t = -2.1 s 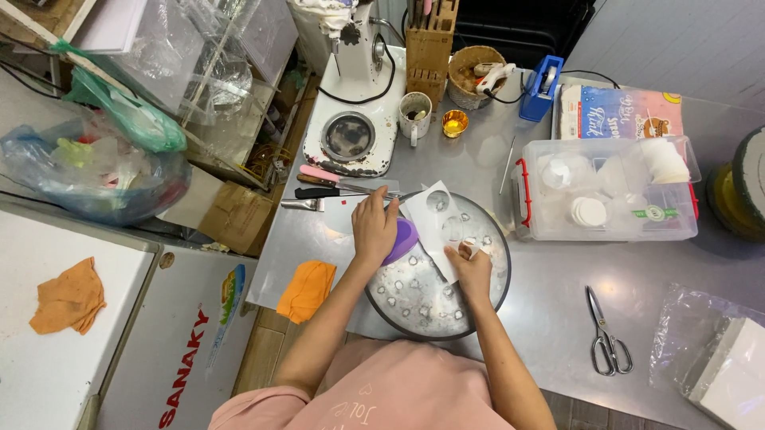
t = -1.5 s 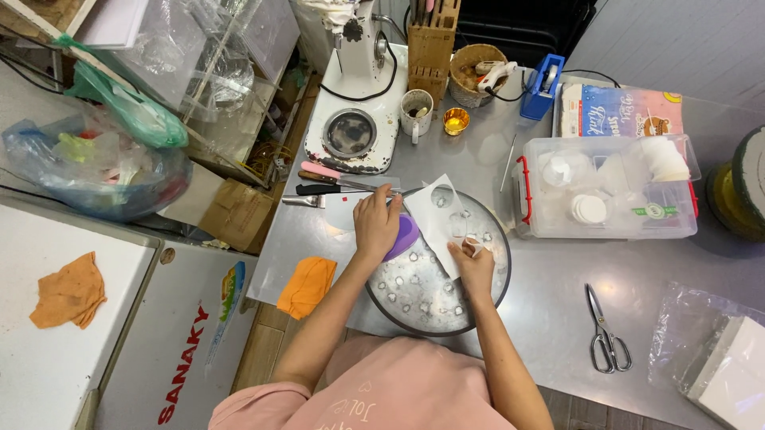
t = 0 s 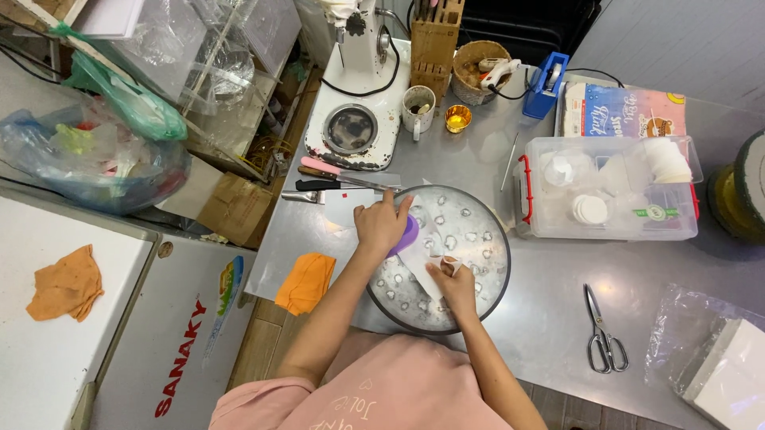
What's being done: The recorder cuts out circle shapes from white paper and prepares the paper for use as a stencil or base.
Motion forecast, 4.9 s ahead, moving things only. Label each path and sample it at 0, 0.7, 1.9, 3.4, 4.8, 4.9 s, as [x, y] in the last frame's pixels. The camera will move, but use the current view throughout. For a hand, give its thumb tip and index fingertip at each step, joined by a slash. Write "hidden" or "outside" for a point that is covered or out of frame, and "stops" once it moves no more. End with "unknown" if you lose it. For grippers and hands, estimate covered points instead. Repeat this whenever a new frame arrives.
purple circle paper punch: [404, 234] [400, 234] [411, 239] [414, 243] [421, 240] [422, 240]
white paper sheet with round holes: [418, 260] [419, 259] [436, 232] [420, 246] [423, 227] [424, 226]
left hand: [409, 198]/[389, 194] [395, 201]/[386, 216] [411, 209]/[406, 211] [408, 216]/[401, 227] [420, 211]/[408, 217] [421, 212]/[407, 218]
right hand: [430, 266]/[435, 274] [428, 273]/[430, 268] [442, 251]/[449, 240] [421, 264]/[433, 251] [431, 256]/[442, 248] [433, 259]/[444, 249]

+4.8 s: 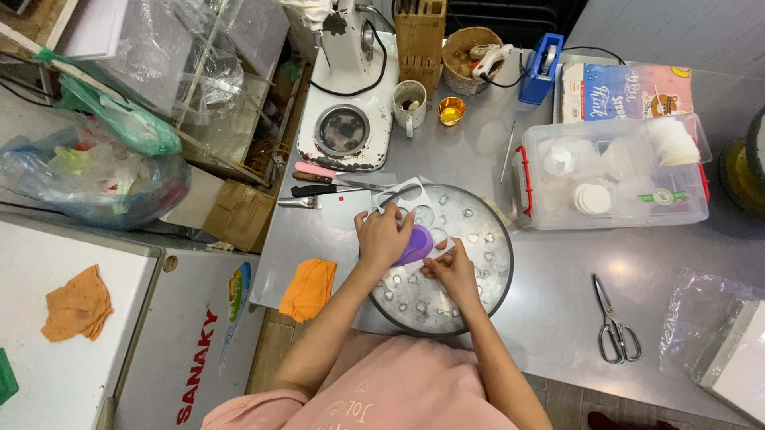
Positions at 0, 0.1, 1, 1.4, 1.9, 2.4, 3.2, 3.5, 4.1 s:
purple circle paper punch: [415, 244] [416, 244] [414, 247] [412, 261] [409, 269] [394, 251] [517, 335] [542, 317] [557, 335]
white paper sheet with round holes: [418, 227] [419, 226] [418, 227] [454, 222] [453, 236] stops
small stack of white paper circles: hidden hidden hidden hidden hidden [423, 261] [505, 341] [544, 343] [686, 382]
left hand: [412, 215]/[400, 221] [412, 215]/[399, 222] [406, 223]/[397, 225] [422, 247]/[414, 229] [405, 279]/[401, 253] [377, 233]/[388, 236] [500, 338]/[511, 310] [530, 301]/[527, 290] [553, 339]/[550, 320]
right hand: [427, 258]/[438, 249] [429, 261]/[440, 250] [426, 263]/[438, 252] [461, 258]/[469, 249] [475, 277]/[493, 261] [464, 269]/[456, 257] [529, 316]/[509, 292] [581, 337]/[549, 314] [748, 384]/[701, 334]

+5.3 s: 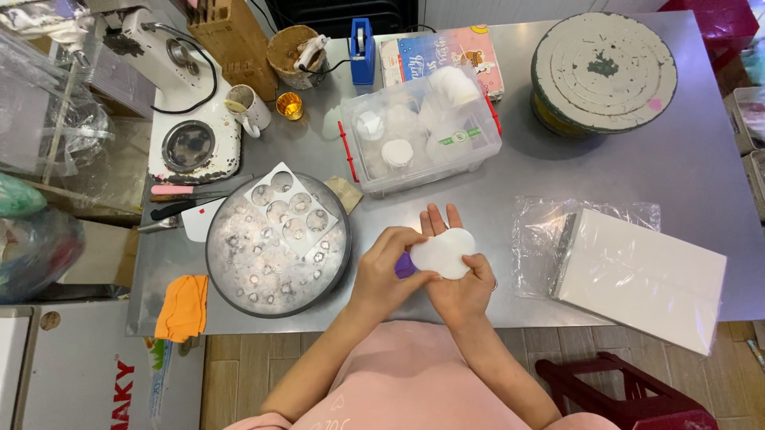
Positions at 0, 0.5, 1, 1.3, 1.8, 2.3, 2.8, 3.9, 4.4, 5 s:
small stack of white paper circles: [440, 253] [436, 256] [421, 248] [419, 248] [395, 238] [409, 241] [437, 257] [403, 258] [386, 170] [406, 144]
left hand: [438, 275]/[422, 239] [433, 266]/[427, 249] [420, 257]/[424, 234] [411, 258]/[410, 248] [391, 240]/[385, 230] [397, 247]/[384, 238] [431, 260]/[423, 244] [391, 275]/[396, 252] [393, 193]/[386, 175] [410, 159]/[400, 148]
right hand: [467, 255]/[449, 206] [455, 259]/[436, 209] [450, 238]/[432, 242] [443, 243]/[428, 249] [442, 238]/[443, 230] [432, 235]/[435, 232] [456, 264]/[435, 252] [455, 266]/[446, 261] [468, 254]/[463, 252] [453, 263]/[451, 258]

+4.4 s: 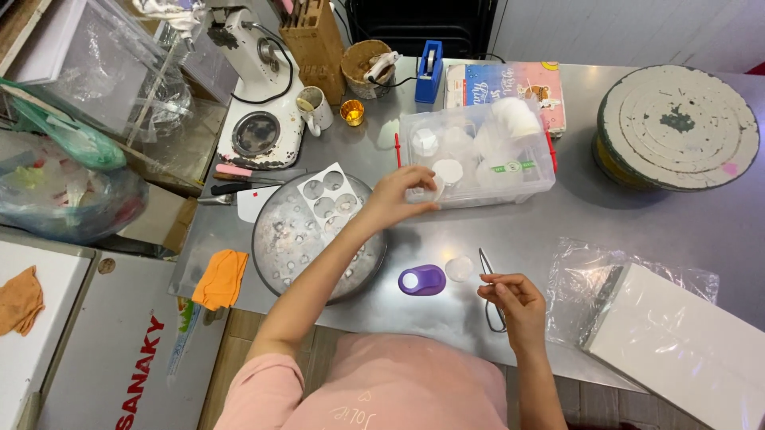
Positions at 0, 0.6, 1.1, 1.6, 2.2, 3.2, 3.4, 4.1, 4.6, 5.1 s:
small stack of white paper circles: [434, 188] [455, 165] [446, 165] stops
small stack of white paper circles: [460, 269] [460, 269] [460, 269] [451, 276] [461, 266] [475, 257] [475, 273] [472, 273] [482, 210] [531, 87]
left hand: [436, 211]/[433, 192] [457, 180]/[450, 168] [442, 170]/[435, 164] [409, 261]/[404, 257] [451, 272]/[452, 253] [459, 265]/[466, 246] [475, 293]/[479, 261] [470, 293]/[478, 270] [475, 208]/[485, 183] [505, 103]/[514, 91]
right hand: [500, 284]/[495, 281] [483, 290]/[481, 285] [483, 270]/[483, 265] [448, 287]/[461, 263] [470, 263]/[457, 267] [485, 254]/[479, 239] [512, 255]/[475, 234] [500, 253]/[475, 237] [482, 212]/[483, 199] [541, 80]/[541, 78]

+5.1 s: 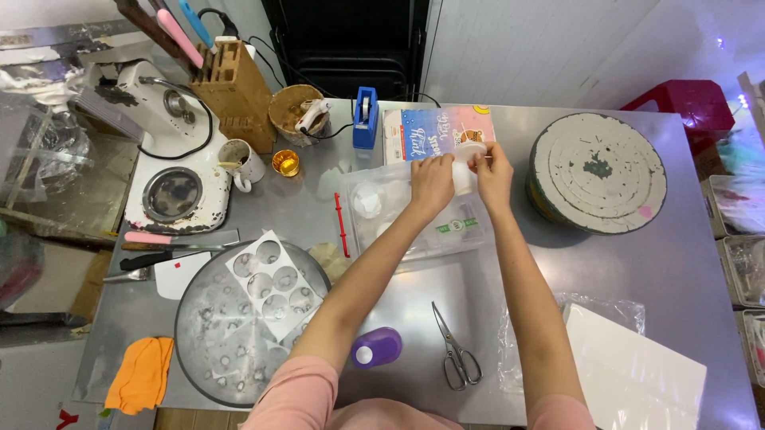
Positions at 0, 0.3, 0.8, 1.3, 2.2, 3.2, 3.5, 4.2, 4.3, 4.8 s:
white paper sheet with round holes: [273, 284] [273, 284] [273, 284] [273, 284] [284, 278] [299, 378] [308, 419] [275, 422] outside outside
left hand: [446, 171]/[453, 159] [452, 171]/[452, 155] [457, 172]/[455, 160] [454, 169]/[455, 157] [282, 326]/[268, 304] outside outside outside/[274, 417] outside outside
right hand: [478, 151]/[477, 148] [480, 150]/[477, 146] [480, 145]/[480, 140] [467, 159]/[461, 150] [476, 304]/[476, 287] [326, 370]/[269, 389] [325, 428]/[271, 410] [309, 394]/[293, 385] [296, 409]/[274, 404] outside

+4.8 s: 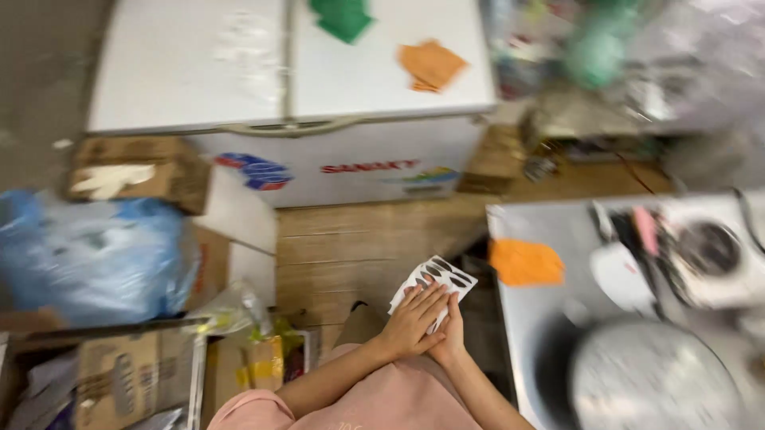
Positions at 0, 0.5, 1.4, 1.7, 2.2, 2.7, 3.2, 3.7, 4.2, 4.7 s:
white paper sheet with round holes: [435, 288] [254, 180] [206, 34] [184, 32] hidden hidden hidden hidden hidden hidden
left hand: [446, 335]/[447, 293] [281, 193]/[267, 168] [223, 57]/[227, 32] [269, 83]/[273, 76] [343, 205]/[368, 188] [500, 304]/[514, 299] outside outside outside outside
right hand: [457, 289]/[428, 277] [274, 170]/[260, 178] [317, 106]/[318, 109] [368, 187]/[373, 186] [373, 272]/[401, 264] [436, 392]/[453, 398] outside outside outside outside

